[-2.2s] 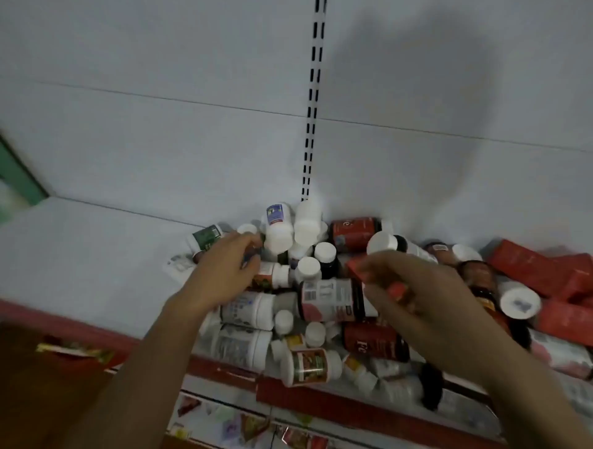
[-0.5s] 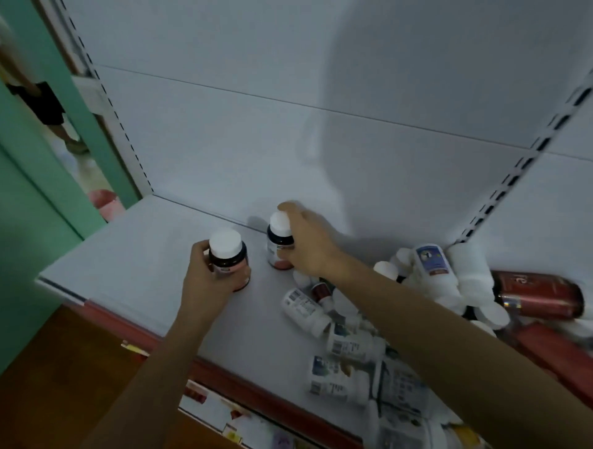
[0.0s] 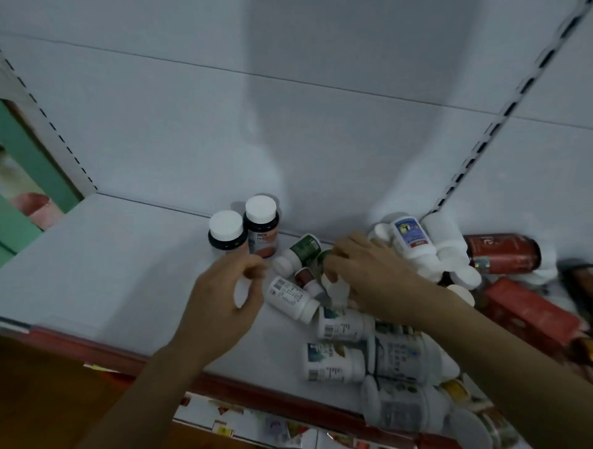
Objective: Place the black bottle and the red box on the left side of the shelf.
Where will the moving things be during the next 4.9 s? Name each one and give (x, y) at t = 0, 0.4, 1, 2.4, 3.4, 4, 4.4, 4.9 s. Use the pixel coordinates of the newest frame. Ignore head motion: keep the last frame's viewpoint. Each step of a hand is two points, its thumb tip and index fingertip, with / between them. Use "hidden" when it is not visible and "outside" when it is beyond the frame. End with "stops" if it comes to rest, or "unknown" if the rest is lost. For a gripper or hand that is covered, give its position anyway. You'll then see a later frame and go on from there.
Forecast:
small white bottle with maroon label: (308, 281) (308, 282) (352, 229) outside outside outside hidden hidden
small white bottle: (335, 289) (331, 276) (447, 241) outside outside outside hidden hidden
black bottle with pink label: hidden hidden hidden hidden outside outside outside (258, 305)
red-brown Fe bottle: hidden hidden hidden hidden outside outside outside (415, 260)
left hand: (259, 279)/(265, 265) (303, 278)/(303, 267) (354, 244)/(358, 214) outside outside outside outside (286, 309)/(231, 282)
right hand: (356, 293)/(335, 283) (348, 293)/(342, 276) (435, 254)/(439, 224) outside outside outside outside (409, 237)/(411, 213)

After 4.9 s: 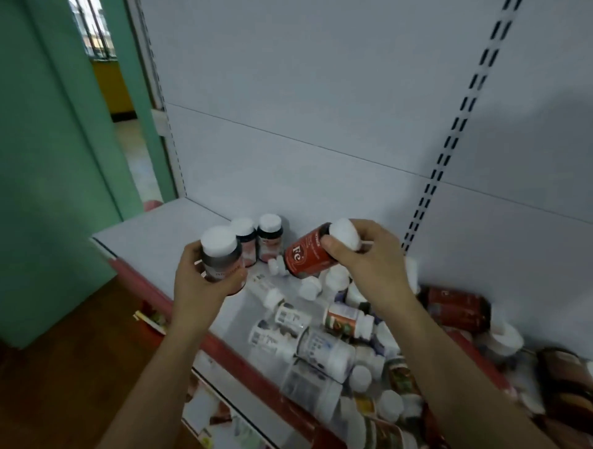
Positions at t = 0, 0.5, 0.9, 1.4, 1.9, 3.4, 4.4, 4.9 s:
red-brown Fe bottle: (317, 250) (251, 244) stops
red-brown Fe bottle: (456, 309) (456, 309) (456, 309) (456, 309) (456, 309) (347, 246) (201, 270) (201, 270)
red box: (477, 356) (477, 356) (477, 356) (477, 356) hidden (444, 285) (239, 277) (239, 277)
white bottle with sticker on cap: (266, 291) (266, 291) (266, 291) (272, 291) (273, 278) hidden (272, 278) (272, 278)
white bottle with green label: (282, 263) (282, 263) (282, 263) (281, 248) (296, 260) hidden (297, 259) (297, 259)
left hand: (244, 274)/(217, 243) (232, 270)/(210, 248) (222, 280)/(228, 257) (267, 305)/(279, 279) (267, 277)/(265, 261) (356, 277)/(342, 226) (197, 294)/(197, 282) (313, 295)/(318, 296)
right hand: (323, 238)/(336, 228) (245, 241)/(253, 218) (283, 243)/(281, 228) (279, 261)/(280, 234) (304, 251)/(304, 225) (470, 277)/(475, 271) (296, 265)/(292, 253) (368, 304)/(363, 305)

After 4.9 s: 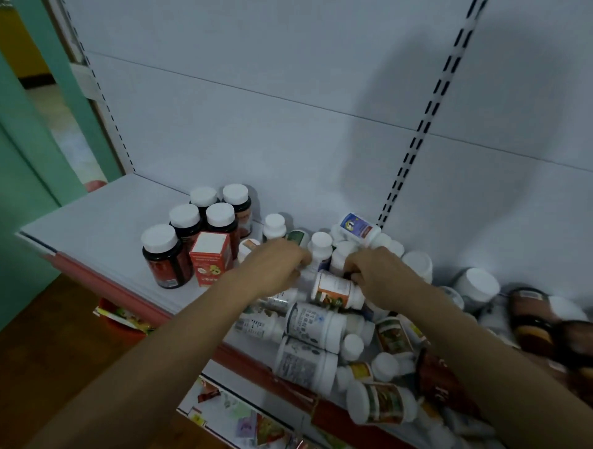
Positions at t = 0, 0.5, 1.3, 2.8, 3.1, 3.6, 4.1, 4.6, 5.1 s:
red box: hidden hidden hidden outside outside outside outside (480, 283) (169, 299)
red box: hidden hidden hidden outside outside outside outside outside (314, 244)
small white bottle: hidden hidden (352, 349) outside outside outside outside hidden hidden
small white bottle with yellow label: hidden hidden (387, 365) outside outside outside outside hidden hidden
left hand: (296, 268)/(302, 269) (305, 284)/(321, 267) (364, 353)/(375, 334) outside outside outside outside (534, 297)/(488, 248) (173, 287)/(135, 258)
right hand: (354, 270)/(349, 272) (335, 273)/(334, 263) (383, 369)/(374, 343) outside outside outside outside outside (319, 235)/(313, 205)

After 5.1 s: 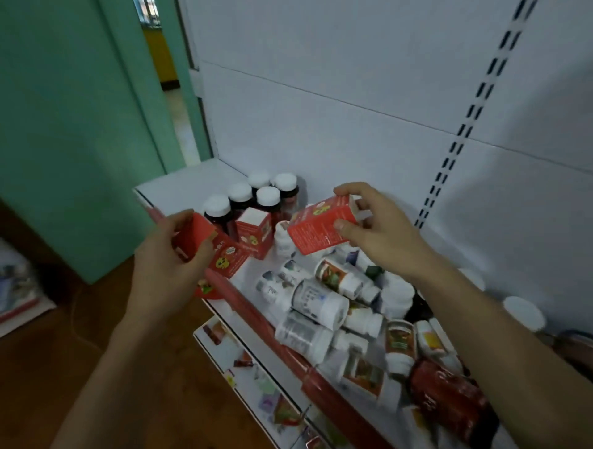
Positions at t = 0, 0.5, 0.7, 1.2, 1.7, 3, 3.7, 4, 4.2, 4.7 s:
red box: (209, 248) (230, 238) (231, 231) stops
red box: (323, 224) (267, 233) (273, 235) stops
large white bottle with gray label: (321, 304) (321, 304) (321, 304) (321, 304) (321, 305) (285, 252) (326, 260) (337, 271) (342, 270) (338, 280)
white bottle with orange label: (338, 278) (338, 278) (338, 278) (338, 278) (339, 269) (328, 255) hidden hidden hidden (334, 251)
small white bottle: hidden hidden hidden hidden hidden (324, 295) (401, 289) (400, 297) (400, 299) (418, 300)
left hand: (210, 236)/(191, 211) (236, 230)/(222, 209) (238, 222)/(225, 205) (261, 245)/(268, 234) (318, 318)/(336, 288) (293, 269)/(289, 226) (322, 278)/(336, 250) (333, 291)/(345, 264) (334, 286)/(350, 262) (327, 357)/(343, 334)
right hand: (334, 220)/(333, 192) (262, 227)/(275, 211) (268, 239)/(279, 225) (339, 240)/(330, 231) (346, 275)/(349, 260) (340, 292)/(329, 283) (406, 283)/(403, 274) (405, 292)/(406, 283) (407, 293)/(408, 282) (431, 295)/(431, 287)

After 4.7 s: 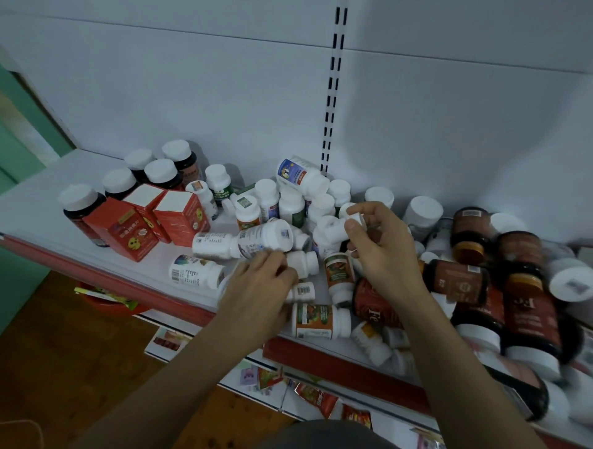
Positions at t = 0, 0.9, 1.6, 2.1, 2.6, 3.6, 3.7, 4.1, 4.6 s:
small white bottle: (341, 229) outside outside outside outside hidden hidden hidden hidden
small white bottle: (301, 293) outside outside hidden hidden hidden hidden hidden hidden
left hand: (278, 316)/(286, 289) outside outside outside outside outside outside outside (584, 373)/(564, 346)
right hand: (351, 220)/(349, 213) outside outside outside outside outside outside outside outside

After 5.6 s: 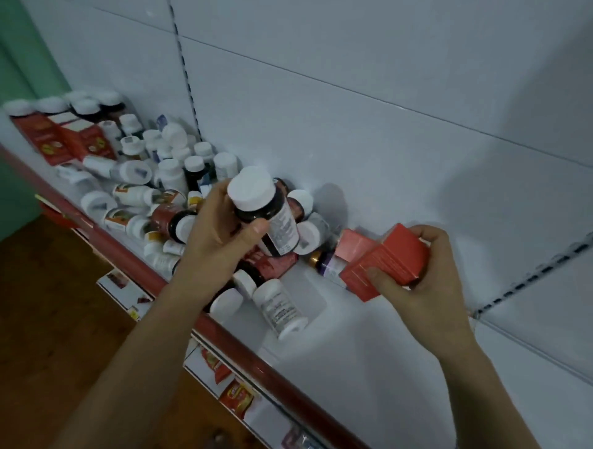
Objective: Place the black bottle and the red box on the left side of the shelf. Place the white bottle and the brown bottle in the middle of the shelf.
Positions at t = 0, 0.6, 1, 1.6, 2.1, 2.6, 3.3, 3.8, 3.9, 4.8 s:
red box: (385, 262) (91, 98) (39, 39) (86, 86) (96, 89) stops
black bottle with pink label: (265, 211) outside outside (63, 99) (56, 95) (49, 90) stops
large white bottle with gray label: (132, 172) (132, 172) (132, 172) (132, 172) (132, 172) (132, 172) (132, 172) (132, 172) (131, 175) (144, 150)
large white bottle with gray label: hidden (95, 199) (95, 199) (95, 199) (95, 199) (95, 199) (95, 199) (95, 199) (95, 199) (67, 132)
white bottle with sticker on cap: hidden (114, 134) (114, 134) (114, 134) (114, 134) hidden hidden (81, 119) (80, 118) (63, 103)
white bottle with green label: hidden hidden (156, 149) (156, 149) (156, 149) (156, 149) (138, 134) (124, 127) stops
left hand: (266, 221)/(254, 183) outside outside (65, 101)/(62, 93) (56, 71)/(64, 66) (117, 123)/(123, 119) (100, 121)/(109, 126) (84, 117)/(93, 116) (78, 129)/(85, 129) (65, 139)/(67, 118)
right hand: (367, 274)/(403, 237) (76, 103)/(64, 57) (27, 34)/(33, 12) (90, 85)/(93, 78) (115, 78)/(117, 73) (149, 142)/(148, 129) (132, 139)/(149, 128) (109, 141)/(121, 134) (113, 176)/(130, 159) (128, 141)/(154, 141)

